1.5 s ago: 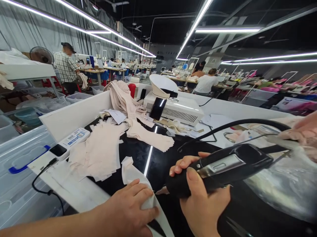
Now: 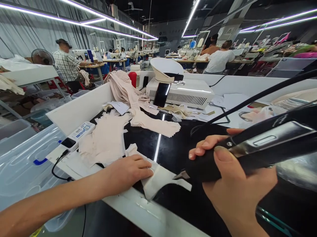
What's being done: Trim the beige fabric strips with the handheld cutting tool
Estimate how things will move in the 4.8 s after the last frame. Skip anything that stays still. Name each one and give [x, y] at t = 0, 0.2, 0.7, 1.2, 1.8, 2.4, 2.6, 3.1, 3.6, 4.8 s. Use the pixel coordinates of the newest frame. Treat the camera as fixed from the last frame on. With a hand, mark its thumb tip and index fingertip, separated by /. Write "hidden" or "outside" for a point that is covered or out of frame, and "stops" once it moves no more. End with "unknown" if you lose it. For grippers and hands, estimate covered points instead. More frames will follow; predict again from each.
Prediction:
black handheld cutting tool: [255, 147] [256, 155] [261, 158] [263, 160] [253, 163] [251, 164] [254, 160] [257, 158] [247, 160] [240, 153]
beige fabric piece: [156, 176] [156, 168] [157, 166] [153, 165] [155, 163] [161, 168] [162, 172] [165, 177] [167, 184] [167, 187]
left hand: [142, 171]/[149, 177] [147, 177]/[148, 173] [150, 171]/[147, 174] [171, 188]/[170, 194] [169, 191]/[172, 185] [169, 191]/[173, 185] [170, 195]/[175, 189] [175, 201]/[180, 194] [178, 215]/[178, 196] [174, 206]/[173, 191]
right hand: [200, 138]/[224, 132] [208, 141]/[229, 135] [208, 146]/[228, 140] [208, 148]/[229, 142] [212, 150]/[232, 144] [210, 152]/[237, 142] [212, 147]/[235, 141] [213, 144]/[233, 140] [205, 146]/[226, 140] [201, 141]/[222, 136]

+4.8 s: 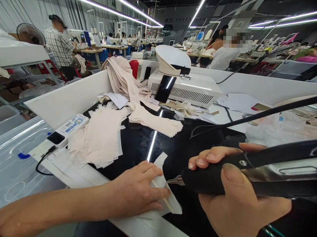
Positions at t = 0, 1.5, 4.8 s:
beige fabric piece: [161, 188] [155, 197] [149, 139]
left hand: [167, 207]/[167, 192] [154, 190]/[160, 180] [157, 119]/[144, 131]
right hand: [210, 151]/[234, 146] [207, 153]/[233, 146] [150, 124]/[152, 138]

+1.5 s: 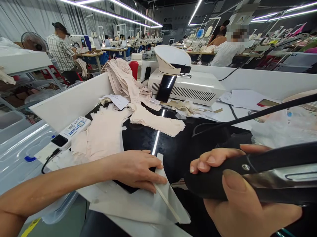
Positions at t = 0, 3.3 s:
beige fabric piece: [158, 201] [151, 141]
left hand: [158, 193]/[163, 182] [158, 120]/[146, 132]
right hand: [209, 156]/[237, 147] [151, 125]/[154, 139]

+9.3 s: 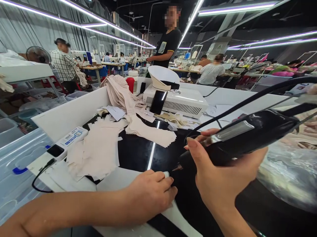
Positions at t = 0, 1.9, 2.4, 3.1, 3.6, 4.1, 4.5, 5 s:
beige fabric piece: [168, 207] [158, 200] [157, 192] [160, 199] [163, 204] stops
left hand: [172, 201]/[170, 190] [159, 178]/[157, 177] [164, 182]/[158, 173] [157, 189]/[153, 193] [165, 196]/[161, 191] stops

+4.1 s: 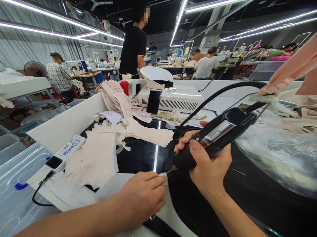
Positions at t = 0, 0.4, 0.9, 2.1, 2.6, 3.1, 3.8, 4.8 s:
black handheld cutting tool: [215, 136] [217, 136] [215, 136] [211, 139] [207, 139] [228, 149] [288, 176] [294, 183]
beige fabric piece: [167, 207] [167, 207] [167, 207] [167, 209] [124, 186] [155, 185] [137, 176] [137, 175]
left hand: [169, 199]/[165, 192] [169, 200]/[165, 192] [167, 200]/[165, 193] [166, 200]/[167, 191] [166, 199]/[165, 190] [156, 182]/[154, 174] [175, 218]/[173, 202] [175, 215]/[173, 202]
right hand: [182, 136]/[199, 127] [182, 135]/[199, 127] [181, 136]/[197, 127] [177, 136]/[192, 129] [173, 136]/[192, 128] unknown

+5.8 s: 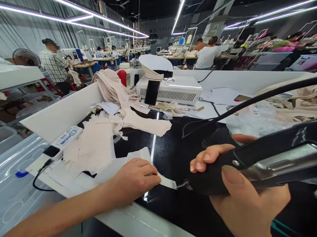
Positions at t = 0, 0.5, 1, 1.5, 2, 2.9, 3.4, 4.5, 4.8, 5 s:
black handheld cutting tool: [263, 165] [246, 143] [249, 148] [249, 151] [242, 155] [262, 143] [236, 137] [206, 135] [217, 135] [215, 135]
beige fabric piece: [135, 159] [137, 160] [138, 160] [136, 159] [136, 158] [150, 167] [146, 183] [141, 186] stops
left hand: [152, 178]/[158, 181] [158, 183]/[159, 186] [159, 183]/[158, 185] [159, 182]/[155, 184] [157, 180]/[156, 184] [139, 168]/[143, 176] [156, 174]/[159, 169] [152, 179]/[160, 168] stops
right hand: [215, 155]/[229, 138] [198, 141]/[214, 127] [201, 143]/[218, 129] [201, 144]/[218, 131] [199, 151]/[213, 135] [212, 138]/[227, 128] [195, 134]/[207, 129] [176, 135]/[185, 131] [184, 132]/[194, 129] [181, 132]/[192, 131]

